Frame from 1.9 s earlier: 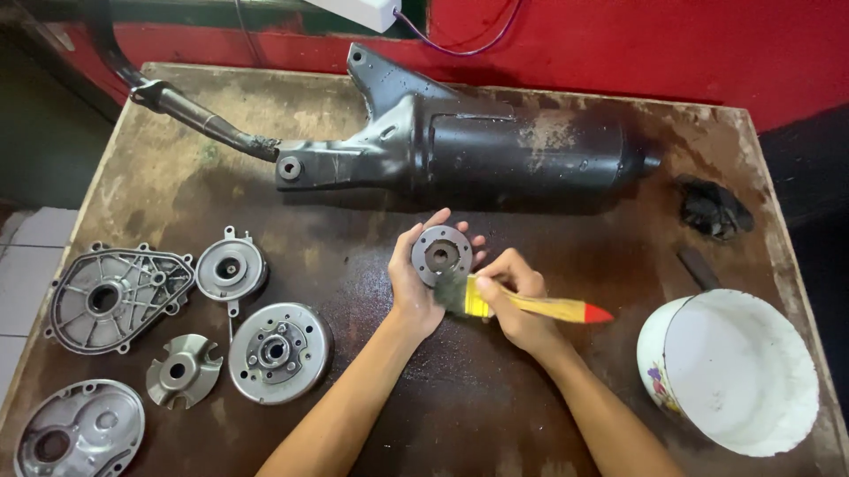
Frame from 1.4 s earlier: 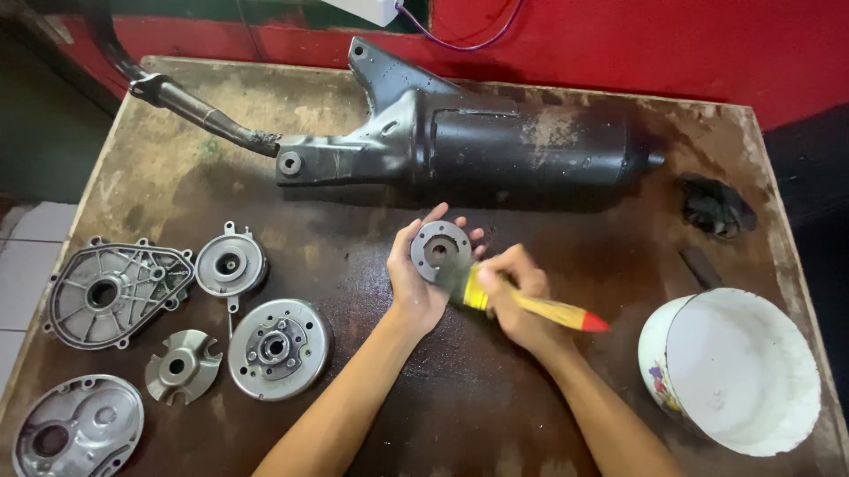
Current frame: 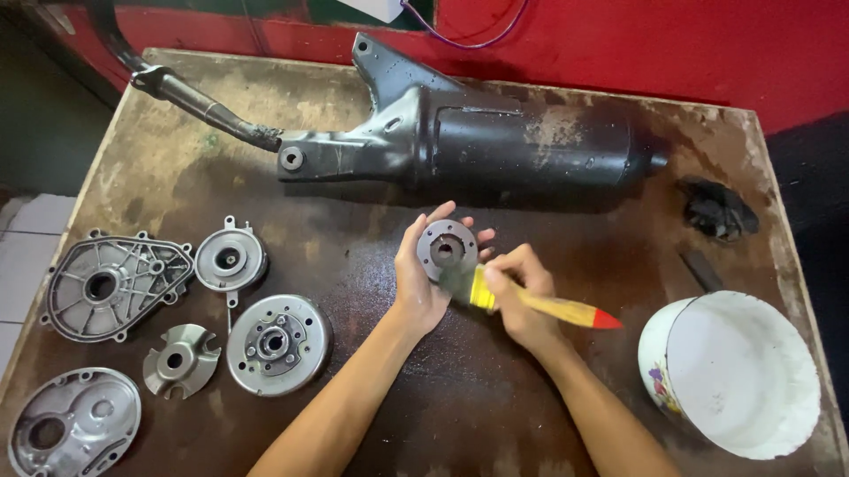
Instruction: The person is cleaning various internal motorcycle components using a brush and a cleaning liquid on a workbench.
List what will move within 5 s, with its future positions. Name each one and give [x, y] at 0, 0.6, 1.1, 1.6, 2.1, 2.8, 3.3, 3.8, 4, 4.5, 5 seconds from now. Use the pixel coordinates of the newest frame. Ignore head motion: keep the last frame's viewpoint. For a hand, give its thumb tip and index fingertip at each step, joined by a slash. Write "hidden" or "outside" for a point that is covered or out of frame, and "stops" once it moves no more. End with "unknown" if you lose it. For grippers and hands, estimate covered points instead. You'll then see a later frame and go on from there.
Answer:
small round metal starter clutch disc: [446, 249] [447, 251] [444, 253] [444, 252] [445, 250] [451, 246] [462, 241] [462, 248] [461, 252] [459, 251] [455, 249]
yellow paintbrush with red tip: [525, 299] [542, 284] [530, 294] [526, 304] [518, 307] [551, 312] [539, 288] [541, 289] [521, 303] [519, 305] [541, 298]
left hand: [421, 216]/[454, 203] [419, 216]/[453, 199] [417, 216]/[455, 200] [414, 216]/[452, 201] [415, 219]/[451, 215] [398, 226]/[439, 225] [436, 217]/[485, 220] [437, 220]/[476, 217] [435, 217]/[479, 217] [432, 217]/[477, 204] [420, 218]/[468, 210]
right hand: [491, 273]/[496, 272] [517, 251]/[521, 250] [503, 263]/[508, 262] [493, 275]/[498, 276] [480, 287]/[485, 284] [532, 281]/[538, 272] [520, 254]/[526, 246] [521, 252]/[526, 249] [490, 275]/[496, 273] [489, 278]/[495, 271] [516, 266]/[519, 268]

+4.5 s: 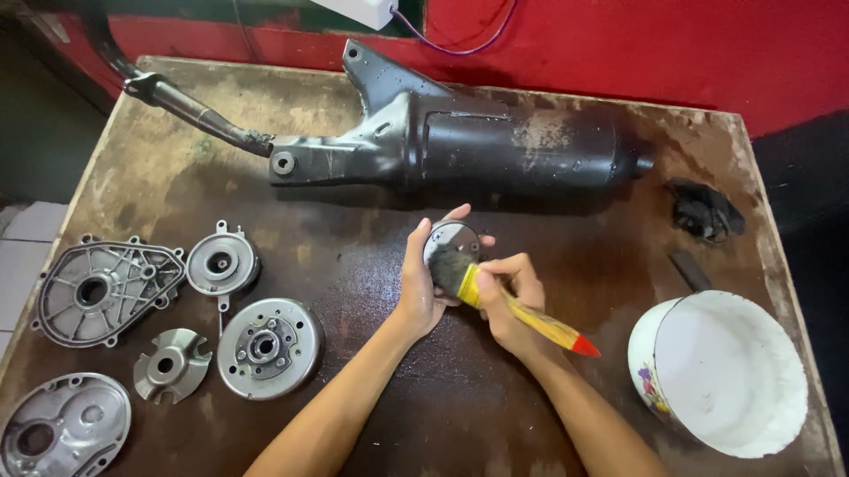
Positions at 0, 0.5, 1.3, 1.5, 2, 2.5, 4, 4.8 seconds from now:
yellow paintbrush with red tip: [511, 305] [532, 298] [516, 300] [527, 288] [528, 284] [519, 289] [531, 279] [525, 282]
left hand: [424, 218]/[469, 205] [412, 219]/[459, 211] [418, 219]/[456, 217] [419, 219]/[455, 213] [419, 218]/[453, 212] [418, 218]/[456, 209] [435, 221]/[471, 208] [419, 219]/[453, 202]
right hand: [481, 279]/[487, 272] [507, 266]/[510, 268] [482, 272]/[487, 273] [500, 254]/[503, 252] [504, 250]/[506, 247] [489, 263]/[493, 262] [507, 243]/[508, 239] [499, 252]/[501, 246]

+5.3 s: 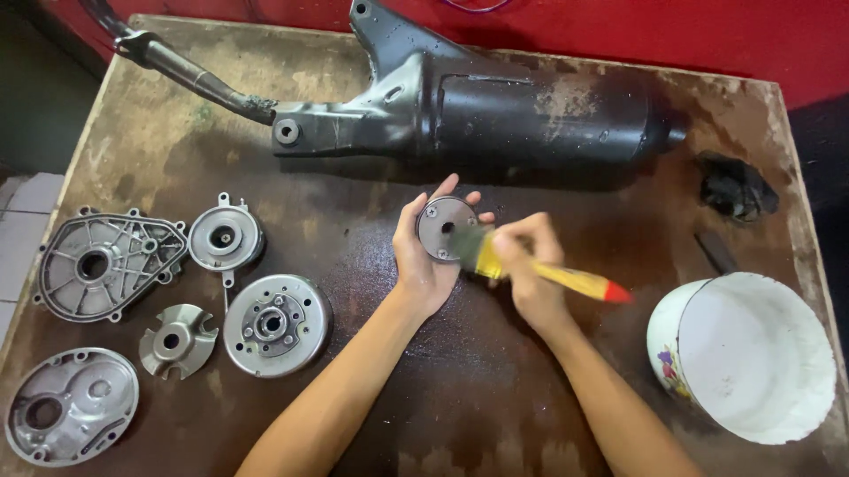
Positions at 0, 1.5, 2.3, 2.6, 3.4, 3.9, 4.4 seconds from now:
left hand: [420, 195]/[457, 173] [428, 194]/[466, 178] [440, 197]/[474, 182] [440, 197]/[473, 181] [433, 197]/[467, 180] [427, 195]/[460, 174] [425, 192]/[458, 172]
right hand: [501, 239]/[505, 238] [501, 236]/[508, 226] [512, 225]/[514, 219] [506, 228]/[509, 220] [484, 248]/[484, 240] [495, 246]/[492, 248] [491, 254]/[489, 256]

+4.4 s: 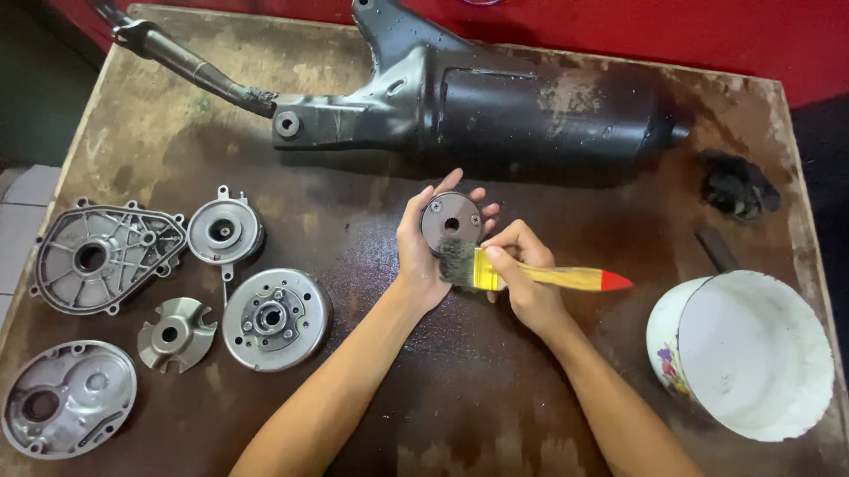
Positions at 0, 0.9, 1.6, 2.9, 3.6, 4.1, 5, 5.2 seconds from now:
yellow paintbrush with red tip: [529, 273] [548, 263] [545, 260] [533, 263] [548, 256] [522, 266] stops
left hand: [428, 187]/[461, 168] [428, 187]/[460, 167] [428, 188]/[461, 170] [430, 188]/[469, 172] [439, 190]/[474, 175] [435, 188]/[470, 172] [442, 190]/[476, 174] [447, 190]/[480, 175]
right hand: [493, 251]/[491, 253] [517, 228]/[515, 231] [512, 229]/[515, 233] [503, 233]/[503, 236] [531, 219]/[533, 211] [486, 244]/[488, 234] [495, 240]/[498, 232] [492, 243]/[501, 230]

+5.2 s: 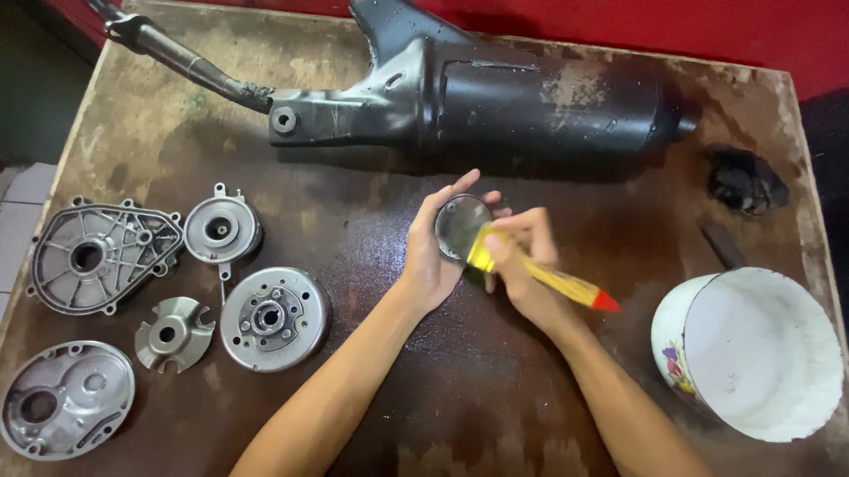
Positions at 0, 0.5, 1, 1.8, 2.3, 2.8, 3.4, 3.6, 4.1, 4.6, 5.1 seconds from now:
yellow paintbrush with red tip: [528, 265] [548, 256] [535, 261] [528, 266] [532, 267] [546, 261] [545, 265] [549, 261] [551, 261] [539, 266] [553, 262]
left hand: [446, 187]/[480, 171] [452, 188]/[485, 171] [449, 189]/[483, 171] [443, 186]/[473, 167] [445, 187]/[475, 167] [440, 185]/[470, 166] [431, 183]/[463, 161] [428, 182]/[460, 161] stops
right hand: [492, 241]/[502, 227] [521, 221]/[526, 211] [505, 230]/[508, 220] [488, 243]/[492, 236] [497, 242]/[499, 236] [518, 227]/[520, 223] [508, 238]/[512, 242] [522, 226]/[524, 223] [519, 227]/[521, 228] [500, 244]/[503, 248] [518, 230]/[521, 231]

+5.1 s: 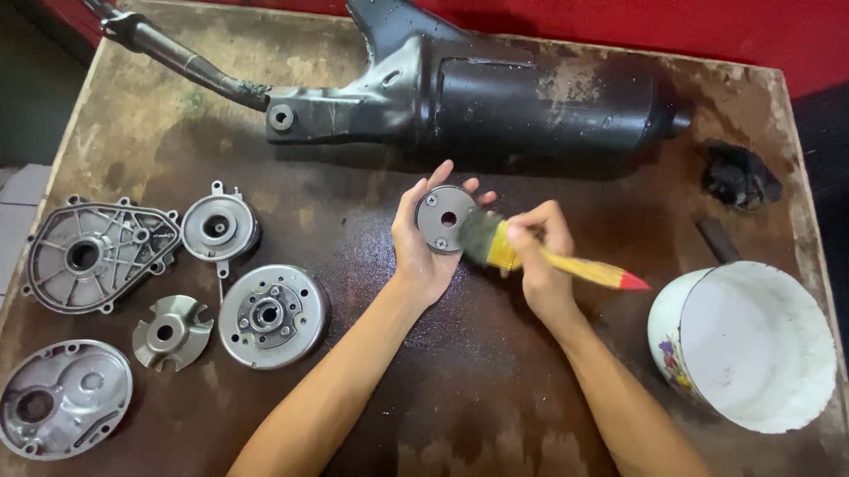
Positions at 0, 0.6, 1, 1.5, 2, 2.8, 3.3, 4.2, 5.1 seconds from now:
small round metal starter clutch disc: [447, 219] [446, 220] [446, 220] [448, 222] [453, 221] [458, 226] [467, 230] [463, 228] [454, 223]
left hand: [419, 180]/[452, 159] [419, 181]/[452, 160] [420, 182]/[453, 161] [424, 182]/[456, 161] [428, 183]/[460, 164] [440, 185]/[469, 165] [452, 190]/[478, 168] [447, 186]/[475, 165] [431, 181]/[464, 162]
right hand: [515, 228]/[517, 229] [502, 237]/[503, 239] [495, 236]/[497, 239] [496, 237]/[497, 237] [526, 215]/[524, 212] [498, 230]/[495, 225] [501, 235]/[503, 229] [504, 233]/[506, 230] [495, 242]/[497, 244]

